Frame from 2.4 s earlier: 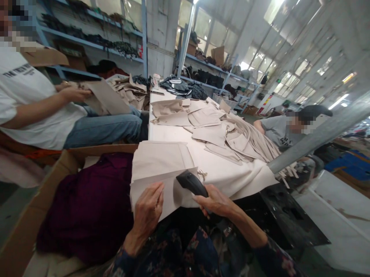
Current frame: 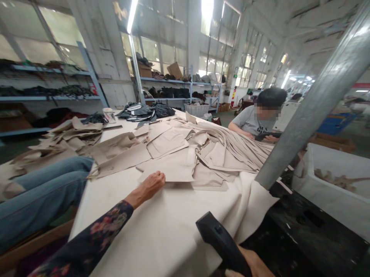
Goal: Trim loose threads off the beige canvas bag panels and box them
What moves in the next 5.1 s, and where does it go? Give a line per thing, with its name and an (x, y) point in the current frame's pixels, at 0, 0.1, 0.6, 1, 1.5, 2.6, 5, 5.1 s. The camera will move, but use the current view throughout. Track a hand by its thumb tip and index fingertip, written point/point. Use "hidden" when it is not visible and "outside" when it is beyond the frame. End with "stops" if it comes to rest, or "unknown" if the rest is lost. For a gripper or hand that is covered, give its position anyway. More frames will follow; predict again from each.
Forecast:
black electric thread trimmer: hidden (225, 249) outside outside (185, 218) (161, 276) outside outside
beige canvas bag panel: (169, 167) (162, 177) (144, 226) (143, 228) (140, 225) outside (154, 266) (153, 270)
left hand: (158, 181)/(164, 183) (149, 195)/(154, 198) (153, 260)/(169, 244) (163, 260)/(172, 251) (162, 251)/(171, 253) outside/(159, 239) (139, 205)/(146, 204) unknown

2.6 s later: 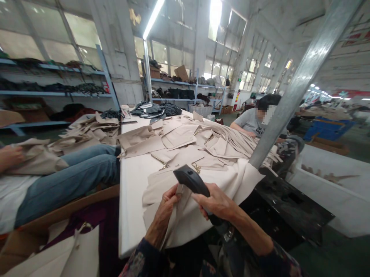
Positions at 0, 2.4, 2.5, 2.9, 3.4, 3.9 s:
black electric thread trimmer: (194, 183) (210, 198) (213, 197) (201, 192) (200, 175) (197, 187)
beige canvas bag panel: (171, 204) (177, 208) (177, 208) (180, 209) (188, 210) (192, 216)
left hand: (183, 195)/(186, 181) (167, 171)/(170, 172) unknown
right hand: (193, 193)/(198, 199) (212, 213)/(215, 219) (214, 212)/(217, 219) (204, 209)/(207, 213) (200, 187)/(204, 193) (199, 200)/(203, 204)

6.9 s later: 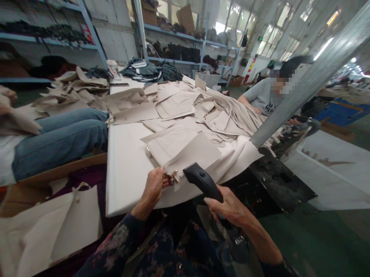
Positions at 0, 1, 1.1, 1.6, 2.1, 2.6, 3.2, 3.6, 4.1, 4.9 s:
black electric thread trimmer: (205, 183) (222, 185) (221, 187) (196, 176) (203, 169) (197, 161) (181, 163) (181, 154) (190, 222) outside
beige canvas bag panel: (180, 154) (169, 146) (168, 145) (165, 145) (166, 144) (166, 146) (163, 156) (175, 199) (179, 253) (172, 264)
right hand: (206, 200)/(209, 203) (222, 204)/(227, 211) (223, 205)/(228, 213) (197, 188)/(202, 195) (205, 180)/(210, 188) (197, 171)/(202, 180) (183, 177)/(187, 182) (179, 165)/(185, 176) (196, 254)/(202, 252) outside

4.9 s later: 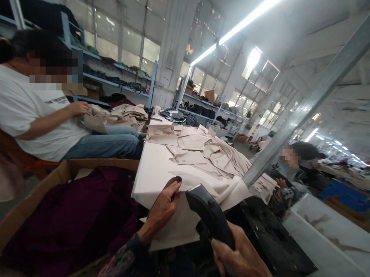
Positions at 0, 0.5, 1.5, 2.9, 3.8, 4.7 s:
black electric thread trimmer: (212, 215) (207, 215) (193, 214) (196, 191) (208, 190) (200, 170)
beige canvas bag panel: (176, 222) (168, 238) (162, 231) (167, 167) stops
left hand: (180, 194)/(184, 182) (178, 212)/(185, 207) (172, 198)/(177, 197) (175, 181)/(175, 185) (184, 169)/(185, 170) (186, 182)/(189, 182)
right hand: (210, 241)/(214, 247) (211, 236)/(214, 249) (197, 240)/(200, 245) (197, 201)/(198, 205) (208, 198)/(209, 203) (199, 173)/(201, 180)

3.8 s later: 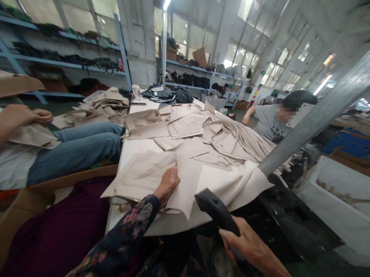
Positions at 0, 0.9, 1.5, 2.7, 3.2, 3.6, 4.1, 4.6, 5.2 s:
black electric thread trimmer: (219, 212) (202, 174) (210, 184) (211, 190) (227, 209) (216, 201) (215, 198) (204, 210) (180, 198)
beige canvas bag panel: (153, 182) (158, 181) (161, 178) (155, 178) (126, 188) (100, 197) (60, 212) stops
beige canvas bag panel: (182, 145) (182, 145) (182, 145) (182, 145) (182, 145) (182, 145) (181, 148) (178, 168) (175, 169)
left hand: (180, 174)/(182, 173) (186, 190)/(191, 187) (185, 213)/(190, 199) (171, 206)/(168, 196) unknown
right hand: (221, 229)/(225, 238) (201, 178)/(205, 188) (210, 197)/(217, 208) (209, 203)/(213, 209) (228, 227)/(230, 232) (218, 215)/(218, 221) (216, 211)/(216, 214) (206, 228)/(207, 230) (180, 211)/(185, 216)

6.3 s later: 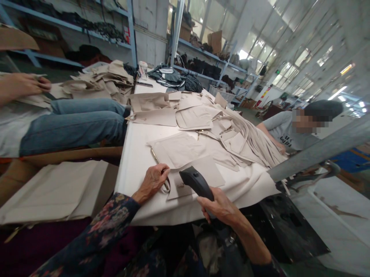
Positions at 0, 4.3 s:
black electric thread trimmer: (198, 184) (210, 180)
beige canvas bag panel: (184, 162) (198, 166)
left hand: (170, 169)/(170, 174) (191, 174)/(192, 171)
right hand: (198, 195)/(201, 201) (213, 196)/(216, 206)

